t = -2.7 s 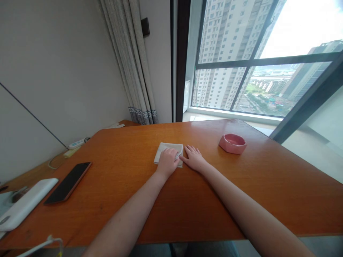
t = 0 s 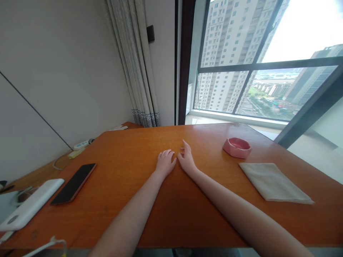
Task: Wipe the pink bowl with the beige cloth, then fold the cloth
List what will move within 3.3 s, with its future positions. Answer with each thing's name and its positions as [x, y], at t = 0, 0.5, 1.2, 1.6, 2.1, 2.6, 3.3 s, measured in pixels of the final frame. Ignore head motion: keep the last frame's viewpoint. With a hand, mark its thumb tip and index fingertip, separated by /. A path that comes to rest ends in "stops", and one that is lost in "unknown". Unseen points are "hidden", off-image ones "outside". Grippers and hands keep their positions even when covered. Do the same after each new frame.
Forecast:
pink bowl: [237, 148] [237, 148] [237, 148] [237, 148] [237, 147] [207, 142] [134, 143]
right hand: [180, 153]/[183, 141] [169, 152]/[167, 150] [169, 153]/[167, 150] [175, 150]/[174, 143] [225, 150]/[234, 147] [204, 148]/[209, 151] [182, 156]/[183, 144]

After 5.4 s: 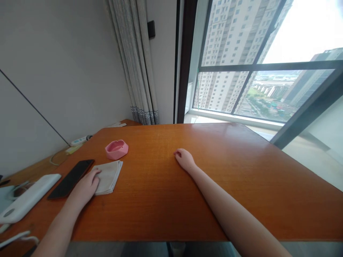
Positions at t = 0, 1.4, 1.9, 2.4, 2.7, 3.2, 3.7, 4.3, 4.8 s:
beige cloth: hidden [100, 177] [100, 177] [100, 177] [100, 177] [100, 177] [104, 175] [108, 182] [166, 139]
pink bowl: [117, 149] [117, 149] [118, 147] [126, 141] [169, 147] [176, 151] [176, 153] [176, 154] [177, 156]
right hand: [178, 155]/[174, 155] [178, 153]/[175, 149] [179, 153]/[175, 153] [179, 150]/[176, 151] [188, 143]/[183, 141] [184, 149]/[180, 145] [184, 149]/[180, 145] [184, 147]/[180, 145] [187, 137]/[178, 140]

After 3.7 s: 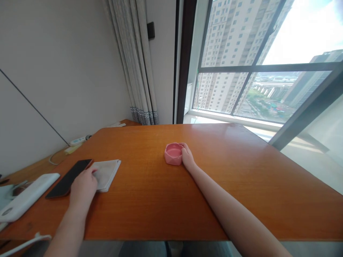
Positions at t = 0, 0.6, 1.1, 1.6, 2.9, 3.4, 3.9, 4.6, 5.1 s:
beige cloth: [102, 176] [105, 182] [162, 140] [179, 141] [177, 151] [178, 153] [177, 150] [173, 150] [170, 151]
pink bowl: [174, 153] [173, 154] [174, 156] [174, 156] [173, 154] [173, 154] [171, 149] [164, 148] [162, 148]
left hand: [94, 175]/[98, 172] [100, 185]/[92, 185] [156, 136]/[155, 134] [174, 137]/[172, 136] [175, 164]/[167, 144] [176, 166]/[167, 142] [174, 160]/[162, 139] [163, 149]/[161, 141] [161, 150]/[157, 142]
right hand: [182, 149]/[178, 146] [181, 147]/[177, 146] [184, 137]/[175, 141] [187, 138]/[182, 137] [181, 153]/[175, 153] [175, 163]/[174, 160] [173, 158]/[172, 157] [171, 158]/[170, 159] [168, 159]/[168, 160]

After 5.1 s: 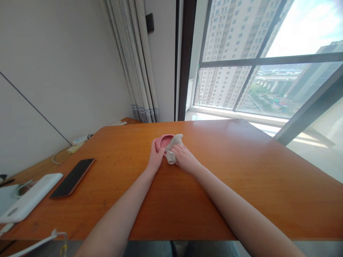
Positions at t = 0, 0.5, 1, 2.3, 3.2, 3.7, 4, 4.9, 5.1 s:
beige cloth: [174, 148] [173, 149] [175, 148] [172, 152] [172, 151] [186, 137] [170, 148] [176, 146] [173, 145]
pink bowl: [166, 146] [167, 146] [166, 145] [165, 150] [166, 147] [165, 150] [166, 151] [172, 157] [168, 151]
left hand: [164, 147]/[160, 139] [165, 149]/[161, 142] [166, 148]/[161, 139] [164, 147]/[161, 140] [163, 146]/[157, 141] [159, 147]/[161, 143] [162, 145]/[163, 143] [166, 143]/[172, 144] [162, 141]/[168, 139]
right hand: [172, 157]/[171, 157] [171, 155]/[170, 156] [171, 154]/[171, 156] [170, 161]/[168, 157] [169, 158]/[166, 157] [184, 147]/[179, 136] [174, 157]/[166, 145] [179, 149]/[174, 146] [177, 153]/[172, 145]

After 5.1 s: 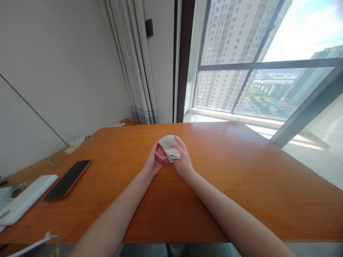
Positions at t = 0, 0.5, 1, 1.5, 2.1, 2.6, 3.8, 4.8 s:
beige cloth: [170, 147] [177, 149] [175, 145] [164, 151] [177, 146] [168, 146] [172, 155] [186, 141]
pink bowl: [165, 153] [173, 157] [168, 148] [171, 153] [174, 158] [163, 149] hidden [171, 153]
left hand: [159, 143]/[165, 141] [166, 148]/[173, 147] [159, 144]/[167, 142] [160, 146]/[164, 143] [167, 151]/[175, 149] [161, 146]/[161, 138] unknown
right hand: [173, 155]/[169, 147] [182, 150]/[177, 151] [176, 152]/[172, 147] [168, 162]/[160, 151] [180, 150]/[177, 147] [171, 155]/[168, 146] [168, 159]/[167, 157] [187, 139]/[177, 137]

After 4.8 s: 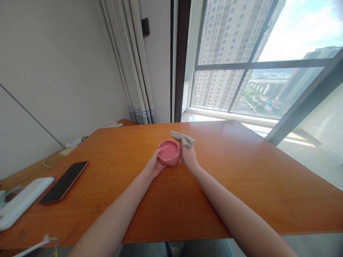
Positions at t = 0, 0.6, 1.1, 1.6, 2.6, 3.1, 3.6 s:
beige cloth: [183, 141] [180, 145] [174, 147] [179, 142] [180, 140] hidden hidden
pink bowl: [169, 153] [168, 149] [162, 148] [167, 153] [172, 152] [165, 149] [163, 151]
left hand: [163, 148]/[167, 146] [164, 147]/[162, 144] [162, 148]/[160, 145] [164, 148]/[165, 145] [164, 147]/[165, 148] [159, 146]/[160, 144] [160, 146]/[161, 145]
right hand: [184, 139]/[175, 136] [176, 146]/[177, 136] [172, 150]/[174, 139] [176, 144]/[170, 138] [179, 141]/[174, 137] unknown

